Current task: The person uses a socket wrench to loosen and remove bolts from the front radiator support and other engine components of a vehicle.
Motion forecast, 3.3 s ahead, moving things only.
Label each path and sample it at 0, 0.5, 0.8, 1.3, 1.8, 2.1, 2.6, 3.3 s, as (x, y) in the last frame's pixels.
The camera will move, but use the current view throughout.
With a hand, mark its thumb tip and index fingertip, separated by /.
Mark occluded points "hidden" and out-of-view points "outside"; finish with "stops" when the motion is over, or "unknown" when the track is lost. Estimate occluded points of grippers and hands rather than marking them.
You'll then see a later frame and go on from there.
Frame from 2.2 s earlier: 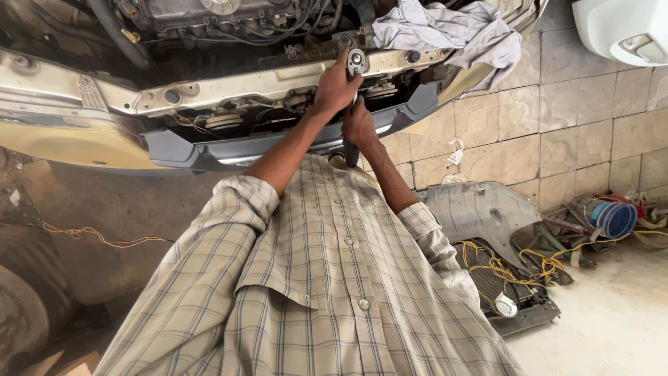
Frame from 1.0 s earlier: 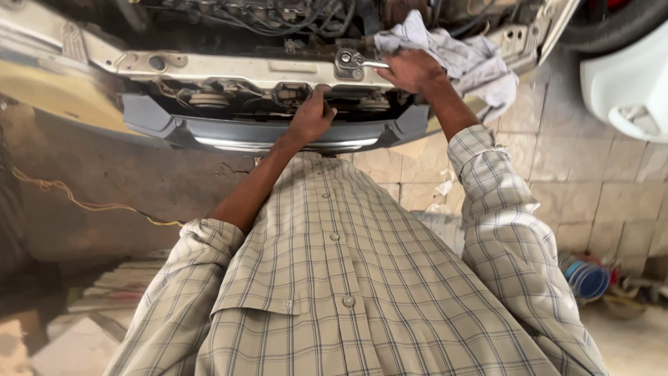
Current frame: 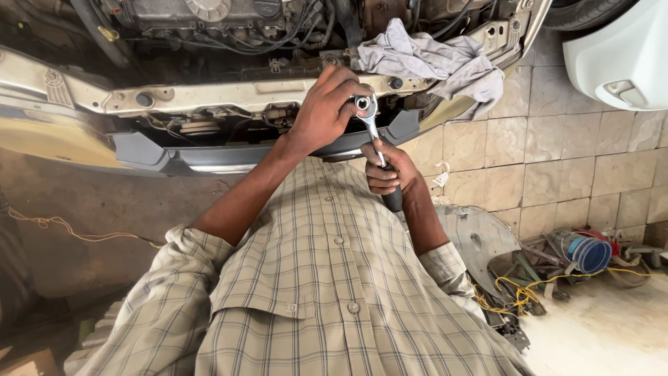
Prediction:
ratchet wrench with black grip: (379, 149) (376, 149) (373, 143) (371, 144) (364, 119) (361, 114) (353, 119) (307, 97)
left hand: (356, 105)/(368, 92) (350, 101)/(358, 90) (350, 98)/(336, 75) (343, 92)/(338, 86) (298, 78)/(290, 73) (312, 103)/(309, 103) (345, 121)/(348, 125) (291, 117)/(288, 100)
right hand: (378, 138)/(382, 162) (375, 134)/(379, 159) (368, 129)/(373, 156) (362, 134)/(372, 158) (358, 108)/(362, 129) (352, 106)/(361, 119) (344, 111)/(355, 123) (344, 119)/(336, 126)

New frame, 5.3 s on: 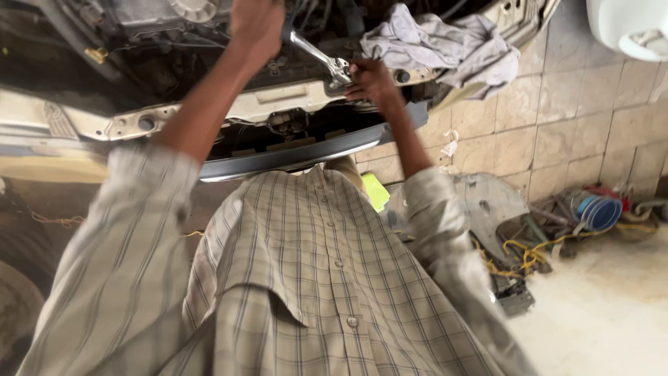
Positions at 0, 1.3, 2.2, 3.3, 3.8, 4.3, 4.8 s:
ratchet wrench with black grip: (296, 40) (293, 30) (287, 74) (289, 94) (315, 118) (339, 123) (268, 171)
right hand: (348, 71)/(345, 64) (346, 72)/(341, 68) (343, 80)/(340, 75) (342, 72)/(343, 64) (334, 73)/(336, 67) (343, 82)/(340, 76) (294, 164)/(286, 162)

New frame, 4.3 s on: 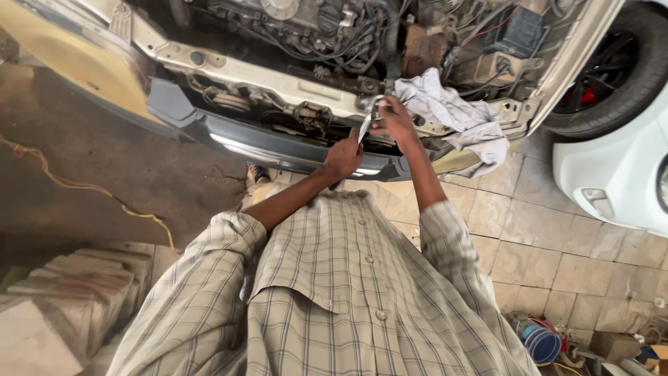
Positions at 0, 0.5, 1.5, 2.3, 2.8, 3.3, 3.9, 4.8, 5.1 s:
ratchet wrench with black grip: (360, 138) (289, 142) (340, 91) outside outside outside outside (219, 27) (219, 27)
silver long-bar socket wrench: hidden hidden outside outside (49, 65) (53, 44) (71, 21) (345, 159) (355, 170)
left hand: (361, 147)/(356, 138) (290, 142)/(284, 138) outside (145, 36)/(146, 42) (100, 151)/(113, 156) (95, 133)/(104, 141) (107, 113)/(113, 116) (333, 120)/(338, 122) (326, 130)/(327, 127)
right hand: (380, 104)/(378, 101) (316, 142)/(307, 142) (343, 86)/(333, 104) outside/(275, 19) outside outside (192, 8)/(213, 8) (355, 175)/(361, 173) (359, 174)/(367, 175)

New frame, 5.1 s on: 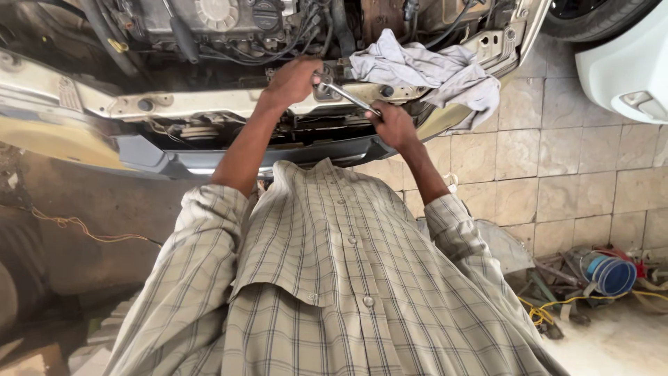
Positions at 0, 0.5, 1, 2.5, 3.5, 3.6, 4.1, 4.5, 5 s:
silver long-bar socket wrench: (355, 100) (357, 99) (350, 111) (355, 130) (361, 92) (366, 92) (369, 94) (329, 55) (315, 47)
left hand: (318, 82)/(317, 78) (313, 90)/(320, 82) (316, 87)/(316, 91) (350, 92)/(349, 88) (334, 78)/(315, 92) (339, 81)/(315, 93) (340, 76)/(325, 88) (322, 87)/(327, 115) (329, 85)/(334, 104)
right hand: (366, 114)/(375, 113) (371, 108)/(373, 105) (363, 115)/(369, 132) (345, 147)/(353, 154) (375, 96)/(380, 100) (375, 96)/(380, 98) (375, 100)/(382, 95) (334, 30)/(324, 18) (295, 11)/(304, 13)

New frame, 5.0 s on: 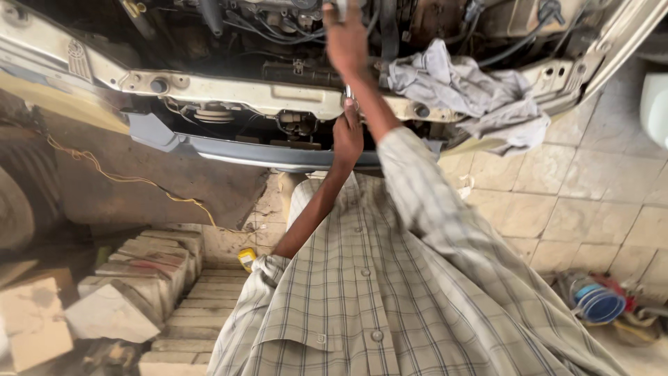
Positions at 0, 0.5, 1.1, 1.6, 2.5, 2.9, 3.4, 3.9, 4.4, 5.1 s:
silver long-bar socket wrench: (345, 54) (345, 131) (404, 168) (365, 79) (351, 104) (395, 87) (314, 5) (314, 150) (401, 76) (337, 86)
left hand: (355, 106)/(357, 122) (337, 136)/(330, 122) (377, 106)/(371, 106) (324, 110)/(332, 135) (389, 63)/(388, 40) (365, 62)/(339, 62) (366, 99)/(355, 89) (361, 84)/(356, 57) (363, 66)/(330, 43) (335, 122)/(326, 117)
right hand: (328, 7)/(338, 6) (294, 165)/(300, 149) (413, 197)/(427, 176) (373, 30)/(402, 5) (328, 163)/(331, 143) (415, 95)/(421, 105) outside (309, 166)/(306, 160) (409, 83)/(422, 83) (306, 118)/(301, 110)

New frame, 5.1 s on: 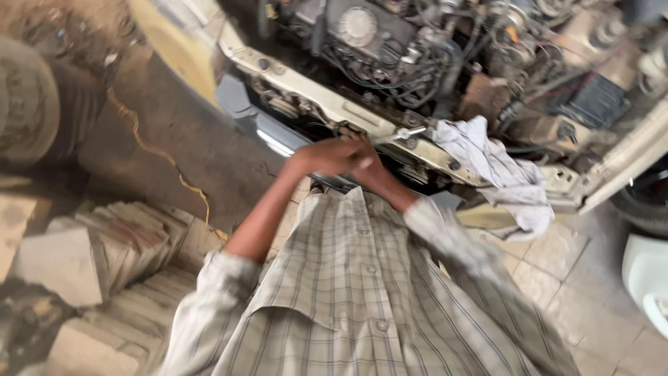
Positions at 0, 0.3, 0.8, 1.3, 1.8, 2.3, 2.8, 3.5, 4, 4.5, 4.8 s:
silver long-bar socket wrench: (378, 141) (379, 186) (446, 116) (364, 111) (382, 161) (441, 116) (347, 113) (428, 138) (381, 70) (369, 152) (411, 142)
left hand: (371, 161)/(362, 158) (410, 136)/(409, 120) (404, 125)/(386, 139) (365, 162)/(354, 176) (420, 120)/(412, 110) (399, 111)/(382, 132) (374, 159)/(360, 165) (409, 111)/(379, 116) (391, 152)/(392, 149) (408, 115)/(407, 104) (413, 112)/(396, 103)
right hand: (344, 156)/(341, 149) (374, 193)/(371, 190) (452, 108)/(462, 118) (346, 116)/(347, 108) (379, 169)/(375, 170) (443, 105)/(446, 126) (342, 115)/(345, 111) (418, 149)/(424, 154) (381, 84)/(387, 74) (374, 154)/(369, 152) (412, 159)/(405, 154)

